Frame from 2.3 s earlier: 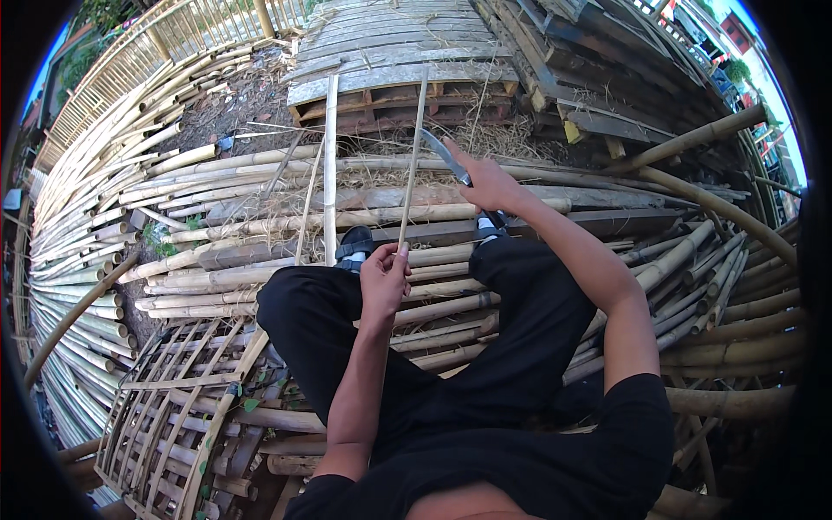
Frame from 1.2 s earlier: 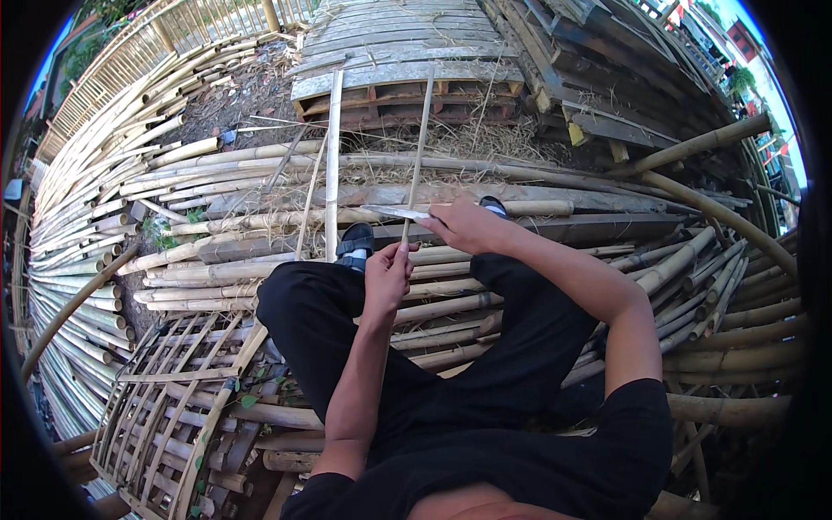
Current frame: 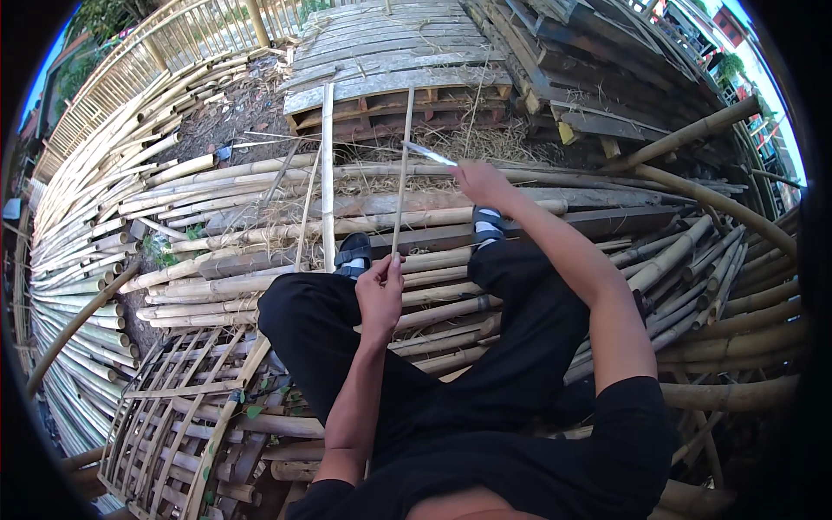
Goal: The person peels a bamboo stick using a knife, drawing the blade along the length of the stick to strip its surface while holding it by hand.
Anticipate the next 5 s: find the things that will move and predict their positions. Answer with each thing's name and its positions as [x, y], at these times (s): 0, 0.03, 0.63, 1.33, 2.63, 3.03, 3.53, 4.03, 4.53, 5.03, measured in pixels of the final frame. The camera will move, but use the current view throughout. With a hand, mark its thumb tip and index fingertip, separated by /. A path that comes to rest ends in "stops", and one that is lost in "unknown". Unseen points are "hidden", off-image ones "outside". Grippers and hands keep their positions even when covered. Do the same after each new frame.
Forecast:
knife with black handle: [441, 159] [456, 147] [397, 217] [395, 222] [452, 151] [392, 238] [428, 163] [399, 205] [436, 160] [397, 208]
right hand: [445, 180]/[457, 184] [462, 165]/[474, 171] [412, 223]/[427, 225] [412, 229]/[425, 227] [461, 165]/[471, 176] [409, 243]/[426, 242] [448, 177]/[457, 189] [422, 197]/[439, 204] [439, 183]/[461, 188] [413, 226]/[431, 224]

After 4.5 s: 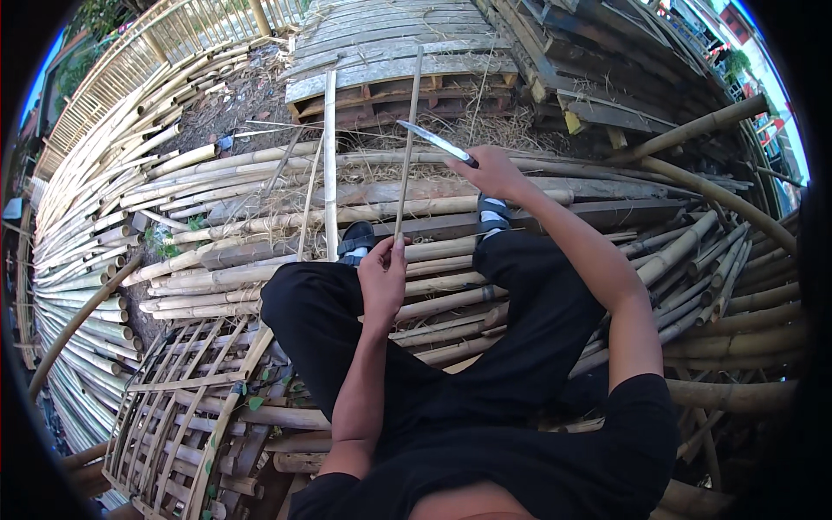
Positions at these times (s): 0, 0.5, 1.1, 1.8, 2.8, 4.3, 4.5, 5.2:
knife with black handle: [446, 146] [405, 194] [403, 208] [407, 217] [421, 193] [470, 130] [416, 212] [441, 160]
right hand: [449, 169]/[471, 175] [422, 213]/[440, 211] [424, 218]/[438, 213] [428, 221]/[440, 217] [442, 202]/[455, 199] [484, 158]/[491, 161] [439, 222]/[451, 218] [459, 182]/[468, 180]

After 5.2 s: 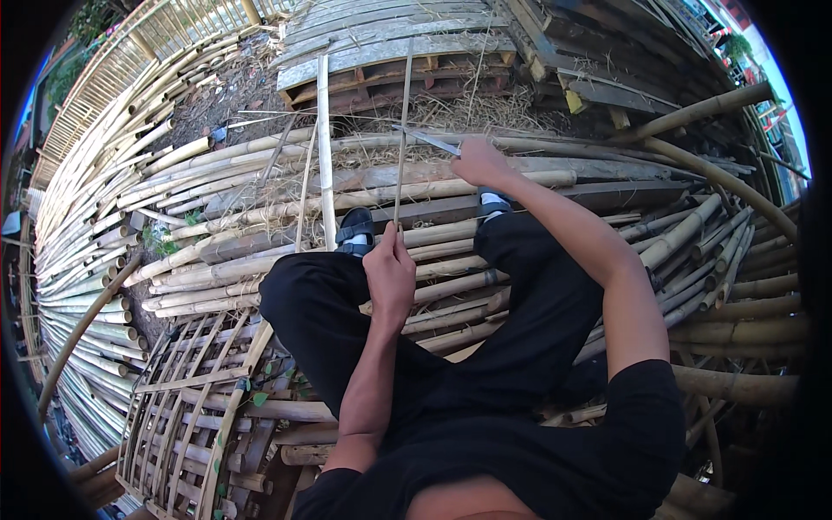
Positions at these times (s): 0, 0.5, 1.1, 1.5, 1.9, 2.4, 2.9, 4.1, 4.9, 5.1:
knife with black handle: [438, 143] [527, 86] [454, 115] [431, 146] [428, 147] [423, 146] [396, 163] [413, 178] [408, 197] [404, 199]
left hand: [400, 233]/[395, 224] [392, 241]/[389, 231] [401, 230]/[409, 229] [404, 229]/[416, 232] [406, 229]/[418, 234] [405, 228]/[414, 232] [398, 225]/[388, 219] [408, 227]/[406, 225] stops
right hand: [458, 165]/[467, 163] [529, 116]/[537, 117] [468, 139]/[480, 142] [448, 162]/[460, 164] [446, 161]/[458, 162] [446, 161]/[457, 159] [431, 183]/[403, 156] [436, 197]/[405, 166] [423, 204]/[439, 202] [421, 205]/[443, 210]

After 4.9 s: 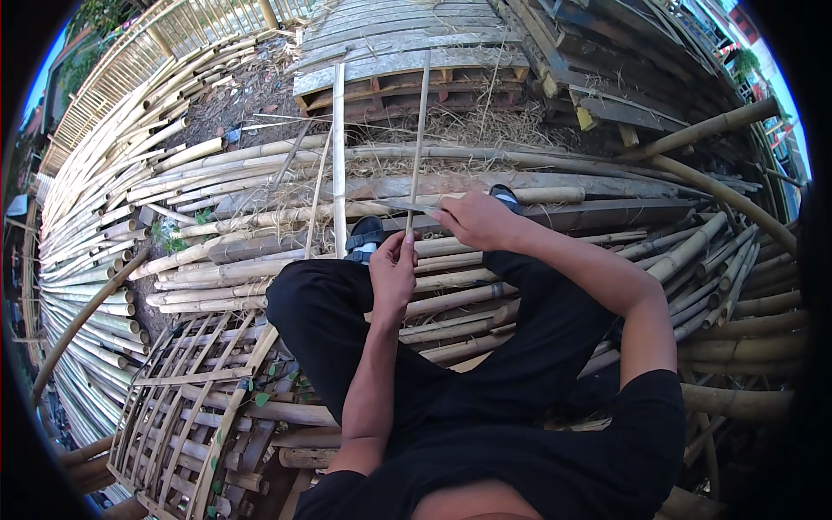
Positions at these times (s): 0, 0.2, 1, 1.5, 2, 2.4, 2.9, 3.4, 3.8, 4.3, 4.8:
knife with black handle: [420, 208] [416, 210] [418, 213] [477, 117] [422, 206] [422, 205] [418, 200] [434, 162] [472, 116] [422, 181] [418, 188]
right hand: [435, 215]/[450, 214] [433, 216]/[453, 222] [432, 214]/[452, 213] [480, 138]/[494, 149] [439, 221]/[457, 223] [445, 211]/[454, 206] [447, 203]/[456, 198] [457, 183]/[465, 181] [485, 152]/[492, 151] [446, 187]/[460, 187] [451, 186]/[459, 181]

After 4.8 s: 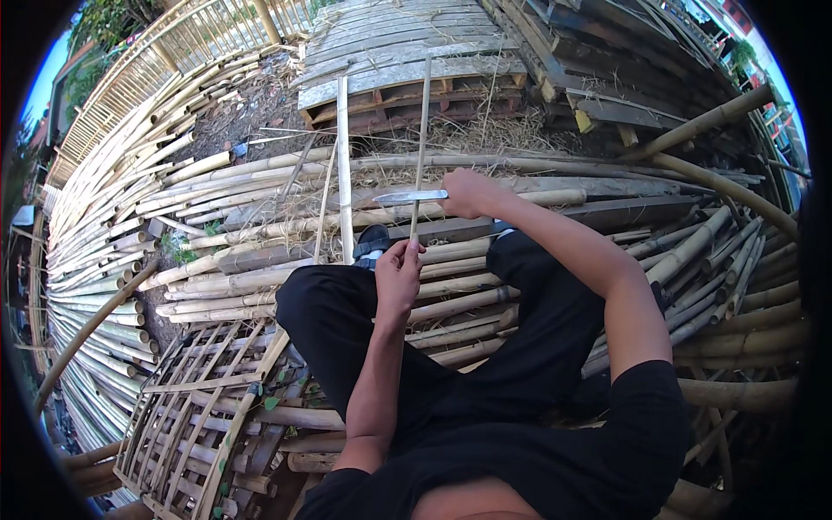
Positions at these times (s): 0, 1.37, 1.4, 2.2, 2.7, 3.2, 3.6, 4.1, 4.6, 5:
knife with black handle: [421, 195] [446, 144] [451, 139] [424, 198] [438, 177] [426, 206] [445, 187] [416, 224] [470, 141] [419, 217]
left hand: [416, 242]/[427, 253] [432, 242]/[438, 242] [432, 245]/[438, 244] [423, 246]/[433, 253] [420, 249]/[426, 261] [417, 251]/[417, 257] [413, 249]/[413, 253] [418, 249]/[421, 259] [412, 257]/[412, 265] [417, 255]/[418, 261]
right hand: [453, 192]/[460, 187] [430, 164]/[442, 177] [434, 156]/[444, 170] [445, 209]/[455, 204] [465, 194]/[471, 191] [458, 213]/[464, 210] [466, 201]/[476, 199] [444, 230]/[454, 226] [486, 168]/[494, 169] [447, 220]/[459, 213]

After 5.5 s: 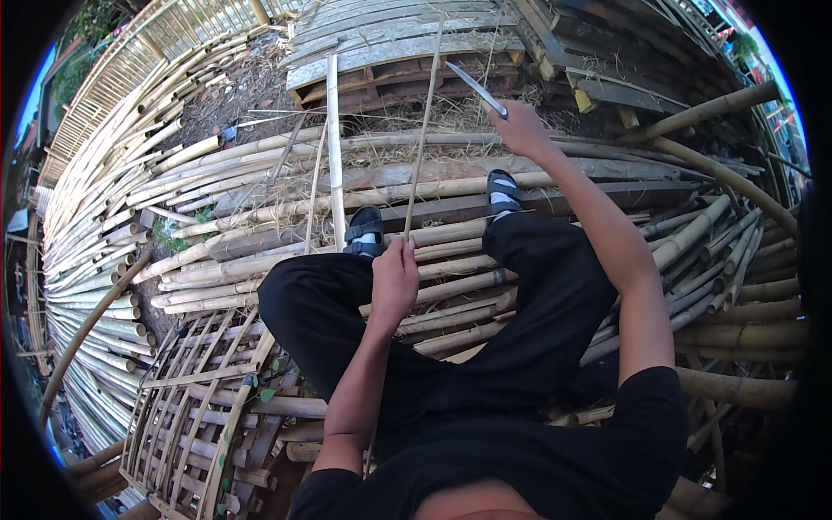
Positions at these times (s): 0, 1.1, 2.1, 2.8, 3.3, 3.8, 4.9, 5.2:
thin bamboo stick: [410, 216] [365, 189] [421, 242] [410, 228] [406, 191] [408, 188] [410, 195] [403, 187]
knife with black handle: [484, 94] [507, 43] [479, 92] [435, 110] [413, 167] [412, 177] [414, 188] [413, 165]
left hand: [409, 243]/[412, 249] [317, 262]/[316, 271] [328, 279]/[297, 254] [418, 193]/[428, 203] [409, 191]/[421, 202] [410, 194]/[420, 205] [411, 203]/[414, 212] [405, 197]/[406, 204]
right hand: [488, 116]/[490, 117] [490, 61]/[495, 66] [460, 86]/[451, 104] [431, 135]/[439, 153] [433, 180]/[441, 173] [432, 184]/[444, 180] [428, 191]/[445, 192] [430, 169]/[450, 164]

